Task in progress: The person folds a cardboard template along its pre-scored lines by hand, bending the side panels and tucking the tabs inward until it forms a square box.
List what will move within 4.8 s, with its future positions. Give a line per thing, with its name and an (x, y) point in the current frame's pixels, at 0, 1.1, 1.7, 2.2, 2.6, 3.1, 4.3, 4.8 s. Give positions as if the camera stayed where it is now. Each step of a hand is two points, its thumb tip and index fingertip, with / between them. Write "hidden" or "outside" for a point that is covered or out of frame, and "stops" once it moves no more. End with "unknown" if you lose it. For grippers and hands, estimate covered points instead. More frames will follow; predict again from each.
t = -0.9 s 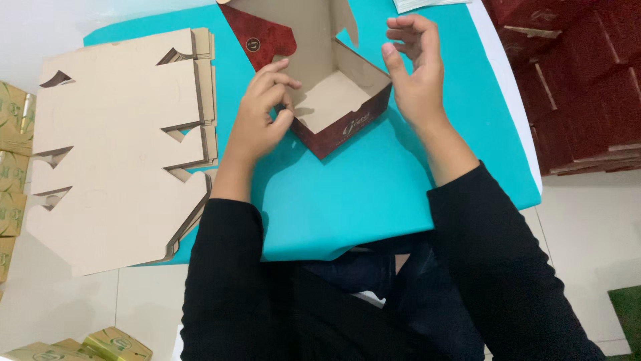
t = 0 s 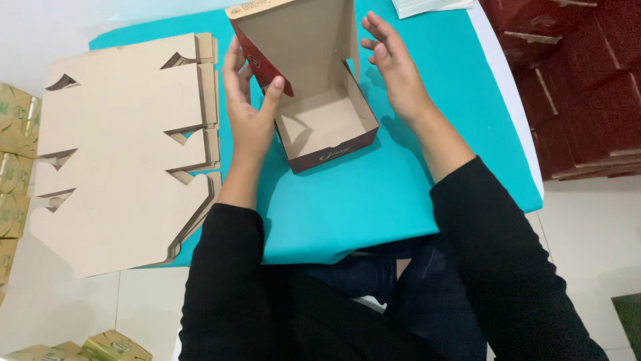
maroon cardboard box with patterned tan lid: (312, 92) (315, 90) (312, 88) (313, 89) (314, 91) (321, 86) stops
left hand: (278, 79)/(235, 41) (267, 102)/(245, 51) (265, 108)/(247, 53) (264, 112)/(250, 54) (265, 112)/(252, 55) (269, 108)/(264, 50) (276, 101)/(271, 55) (276, 118)/(279, 65)
right hand: (379, 48)/(371, 17) (352, 56)/(348, 18) (350, 59)/(347, 22) (354, 61)/(349, 27) (356, 64)/(349, 28) (357, 66)/(351, 28) (359, 65)/(358, 16) (370, 84)/(352, 45)

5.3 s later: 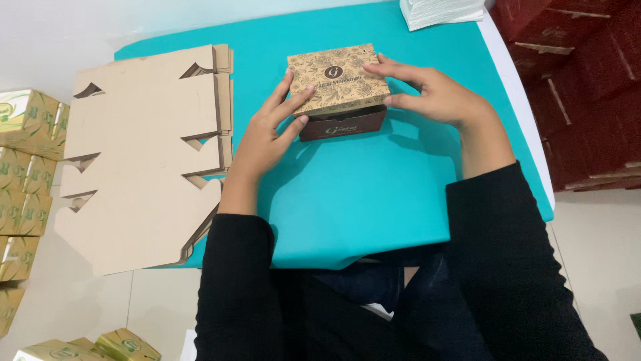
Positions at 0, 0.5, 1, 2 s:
maroon cardboard box with patterned tan lid: (338, 91) (336, 92) (337, 92) (355, 66)
left hand: (304, 118)/(312, 89) (302, 117)/(311, 90) (302, 115)/(312, 93) (342, 117)/(288, 72)
right hand: (386, 102)/(364, 68) (376, 109)/(359, 87) (376, 110)/(358, 93) (380, 104)/(406, 87)

